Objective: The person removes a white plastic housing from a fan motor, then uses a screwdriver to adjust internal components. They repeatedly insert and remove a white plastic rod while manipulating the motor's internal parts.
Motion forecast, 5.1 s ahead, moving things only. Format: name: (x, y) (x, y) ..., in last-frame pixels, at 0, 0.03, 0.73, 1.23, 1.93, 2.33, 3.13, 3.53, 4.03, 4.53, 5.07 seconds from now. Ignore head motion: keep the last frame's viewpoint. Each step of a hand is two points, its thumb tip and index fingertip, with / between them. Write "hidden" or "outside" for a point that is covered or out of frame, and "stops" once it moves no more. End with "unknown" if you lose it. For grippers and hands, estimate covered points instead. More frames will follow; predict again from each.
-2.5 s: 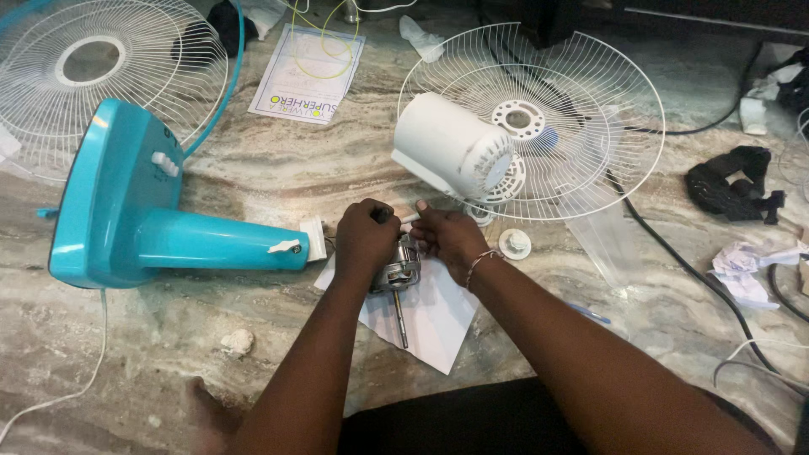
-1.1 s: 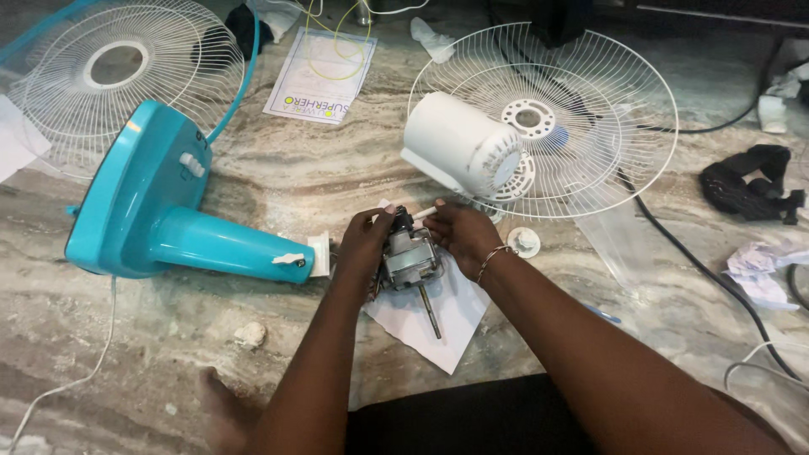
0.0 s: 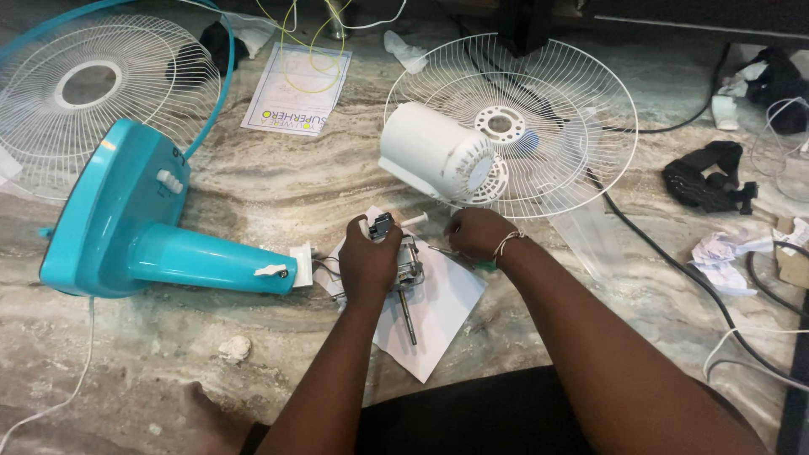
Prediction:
metal fan motor with shaft: (402, 262) (402, 261) (402, 262) (407, 275) (408, 276) (408, 282) (411, 273) (413, 265) stops
green-handled screwdriver: (470, 260) (471, 260) (413, 220) (401, 230) (400, 229) (396, 228) (404, 253) hidden hidden hidden hidden
left hand: (398, 226)/(364, 219) (398, 226)/(364, 219) (396, 228)/(363, 215) (396, 235)/(360, 213) (390, 233)/(366, 211) (397, 233)/(387, 202) (423, 247)/(403, 248) (413, 243)/(407, 244) stops
right hand: (451, 240)/(452, 238) (454, 243)/(455, 239) (406, 227)/(415, 212) (391, 237)/(390, 224) (387, 234)/(388, 226) (379, 225)/(390, 215) (416, 213)/(426, 215) (418, 210)/(427, 223) (424, 219)/(415, 221) (420, 224)/(419, 219) (426, 226)/(431, 234)

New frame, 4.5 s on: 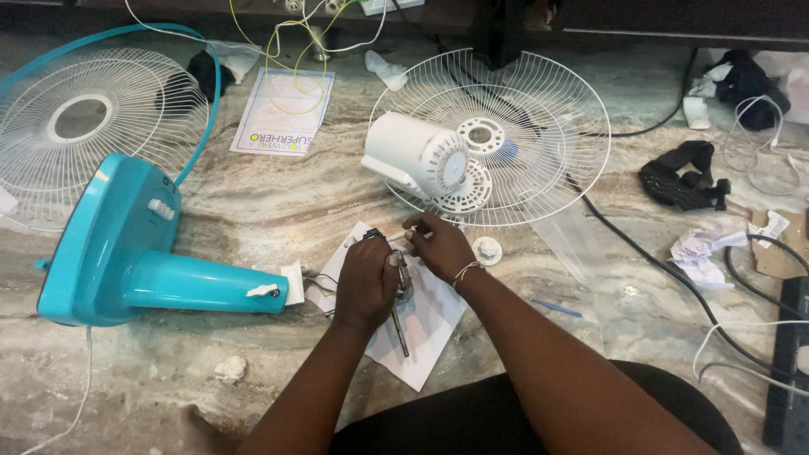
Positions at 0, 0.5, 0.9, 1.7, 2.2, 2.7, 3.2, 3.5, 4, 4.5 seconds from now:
right hand: (408, 233)/(407, 229) (415, 235)/(421, 242) (416, 240)/(413, 230) (411, 229)/(412, 231) (412, 216)/(411, 233) (410, 224)/(408, 228) (409, 235)/(407, 224) (408, 219)/(412, 239) (413, 230)/(407, 223) (417, 226)/(407, 222)

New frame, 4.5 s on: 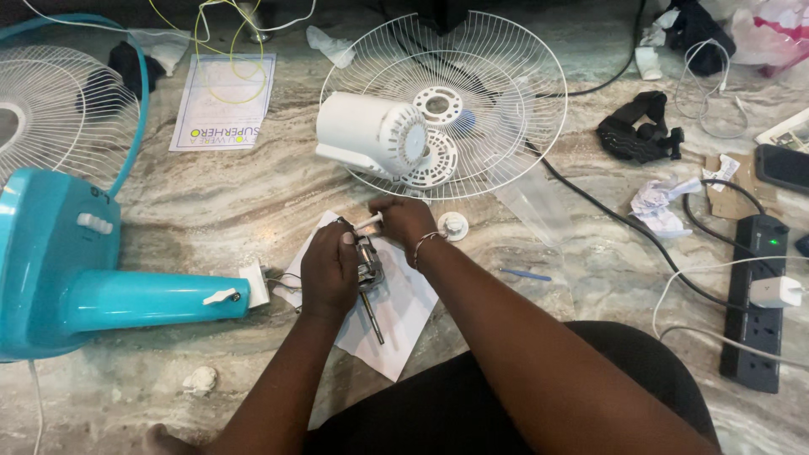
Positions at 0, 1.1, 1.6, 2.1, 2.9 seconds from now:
right hand: (379, 211)/(368, 208) (368, 213)/(365, 210) (374, 195)/(394, 227) (378, 216)/(383, 212) (377, 209)/(384, 227)

